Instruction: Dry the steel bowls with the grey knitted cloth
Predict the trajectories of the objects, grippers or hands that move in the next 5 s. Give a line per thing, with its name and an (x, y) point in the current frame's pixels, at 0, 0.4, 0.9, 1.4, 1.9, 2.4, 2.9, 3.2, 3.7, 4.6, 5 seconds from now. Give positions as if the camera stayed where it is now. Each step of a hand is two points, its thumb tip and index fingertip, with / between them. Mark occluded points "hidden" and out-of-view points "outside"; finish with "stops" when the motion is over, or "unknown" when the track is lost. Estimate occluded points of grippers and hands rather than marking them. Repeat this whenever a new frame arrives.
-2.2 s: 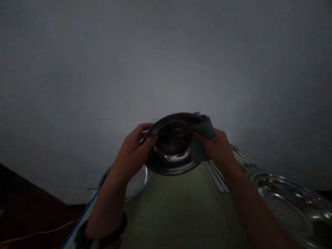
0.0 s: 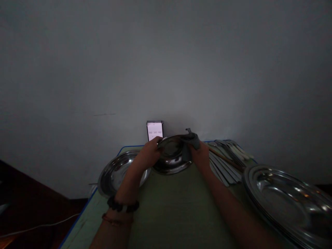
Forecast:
small steel bowl: (174, 154) (175, 151) (179, 156) (176, 152) (175, 131) (176, 126) (177, 157) (176, 158) (175, 152) (170, 146) (177, 150)
grey knitted cloth: (191, 142) (189, 151) (188, 137) (192, 133) (208, 124) (200, 130) (182, 143) (179, 144) (189, 137) (193, 134) (197, 130)
left hand: (163, 148)/(165, 145) (166, 148)/(165, 141) (172, 154)/(172, 138) (169, 147)/(176, 134) (160, 125)/(164, 121) (158, 130)/(157, 117) (176, 153)/(177, 144) (174, 153)/(175, 143) (174, 146)/(176, 138) (160, 136)/(165, 125) (165, 133)/(175, 132)
right hand: (187, 143)/(186, 143) (188, 144)/(186, 149) (195, 140)/(181, 133) (194, 138)/(182, 127) (199, 121)/(198, 121) (194, 126)/(195, 124) (191, 145)/(177, 137) (189, 145)/(176, 138) (191, 140)/(184, 132) (186, 135)/(187, 134) (192, 133)/(192, 131)

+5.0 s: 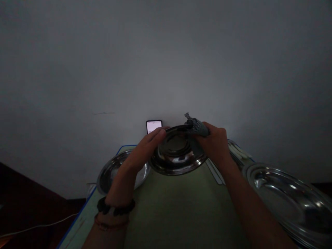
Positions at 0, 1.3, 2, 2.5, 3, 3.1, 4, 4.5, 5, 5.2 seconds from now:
grey knitted cloth: (197, 129) (196, 130) (183, 139) (189, 148) (191, 139) (189, 137) (187, 150) (187, 151) (187, 150) (191, 146)
left hand: (166, 132)/(175, 131) (164, 133)/(173, 136) (173, 138)/(177, 139) (166, 133)/(169, 143) (163, 136)/(170, 134) (166, 135)/(173, 134) (169, 136)/(171, 139) (169, 136)/(172, 140) (169, 136)/(172, 139) (169, 137)/(172, 129)
right hand: (192, 132)/(192, 131) (190, 133)/(190, 132) (189, 141)/(180, 135) (186, 144)/(183, 145) (186, 141)/(185, 140) (186, 141)/(184, 138) (184, 146)/(184, 152) (184, 146)/(183, 151) (184, 146)/(184, 151) (186, 144)/(186, 147)

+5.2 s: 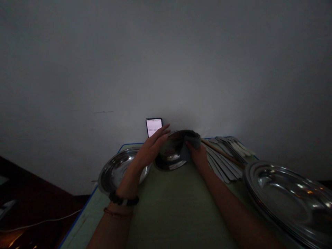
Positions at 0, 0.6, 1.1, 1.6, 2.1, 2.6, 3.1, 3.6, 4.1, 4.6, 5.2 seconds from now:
small steel bowl: (174, 149) (175, 150) (174, 149) (174, 149) (174, 148) (175, 148) (175, 143) (177, 148) (173, 148) (174, 144) (169, 131)
grey knitted cloth: (191, 144) (190, 135) (191, 138) (191, 141) (194, 140) (192, 141) (197, 133) (188, 136) (192, 137) (195, 134) (182, 123)
left hand: (167, 135)/(170, 126) (173, 134)/(174, 131) (168, 133)/(172, 133) (169, 133)/(172, 134) (166, 135)/(172, 131) (172, 133)/(173, 132) (167, 131)/(172, 129) (171, 132)/(179, 133) (164, 132)/(172, 134) (164, 130)/(171, 128) (152, 118)/(167, 120)
right hand: (186, 142)/(186, 144) (187, 138)/(186, 134) (186, 139)/(187, 136) (186, 142)/(187, 144) (188, 141)/(189, 140) (186, 142)/(186, 143) (192, 134)/(193, 130) (191, 138)/(183, 132) (187, 139)/(187, 138) (190, 132)/(194, 131) (177, 140)/(180, 125)

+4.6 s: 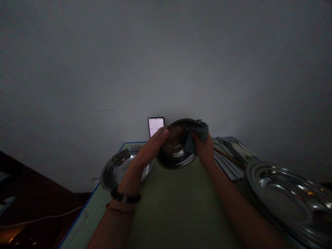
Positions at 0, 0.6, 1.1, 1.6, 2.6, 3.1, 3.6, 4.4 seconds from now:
small steel bowl: (177, 143) (172, 130) (184, 139) (183, 135) (189, 140) (174, 131) (170, 136) (180, 136)
grey knitted cloth: (197, 134) (184, 123) (186, 131) (172, 136) (193, 133) (161, 142) (193, 129) (161, 147)
left hand: (167, 129)/(173, 127) (156, 117)/(170, 120) (166, 120)/(177, 120) (158, 119)/(176, 122) (168, 121)/(179, 120) (144, 115)/(160, 118) (151, 117)/(167, 119) (149, 114)/(165, 119)
right hand: (193, 132)/(196, 131) (180, 139)/(183, 125) (186, 133)/(182, 120) (162, 147)/(161, 126) (174, 139)/(180, 120) (159, 157)/(149, 140) (180, 144)/(181, 127) (159, 162)/(149, 139)

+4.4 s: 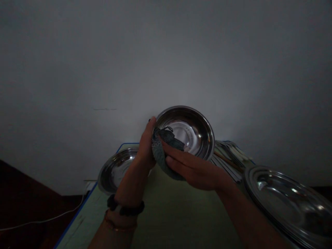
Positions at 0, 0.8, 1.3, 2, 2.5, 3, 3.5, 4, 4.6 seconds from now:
small steel bowl: (184, 138) (189, 159) (192, 172) (185, 120) (186, 153) (186, 140) (184, 127) (183, 163) (181, 122)
grey knitted cloth: (166, 148) (199, 128) (187, 136) (200, 131) (200, 129) (213, 120) (207, 128) (191, 140) (200, 135)
right hand: (165, 163)/(154, 139) (190, 141)/(193, 122) (193, 140)/(186, 130) (193, 130)/(191, 126) (207, 135)/(198, 128) (208, 125)/(209, 129) (200, 131)/(199, 127) (195, 145)/(189, 138) (195, 130)/(192, 131)

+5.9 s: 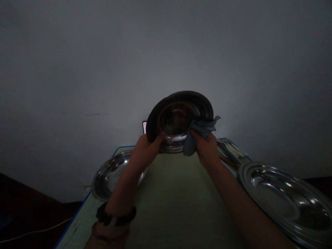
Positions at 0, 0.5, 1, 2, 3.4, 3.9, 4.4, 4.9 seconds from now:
small steel bowl: (179, 122) (180, 126) (178, 123) (180, 118) (163, 130) (162, 138) (168, 155) (169, 153)
grey knitted cloth: (199, 132) (216, 121) (203, 129) (201, 129) (187, 135) (229, 109) (168, 128) (183, 123)
left hand: (166, 133)/(166, 135) (159, 130)/(161, 137) unknown
right hand: (191, 130)/(190, 126) (202, 121)/(201, 120) (192, 128)/(192, 124) (192, 128)/(191, 125) (187, 142)/(182, 124) (221, 116)/(216, 110) (172, 140)/(173, 117) (190, 128)/(178, 113)

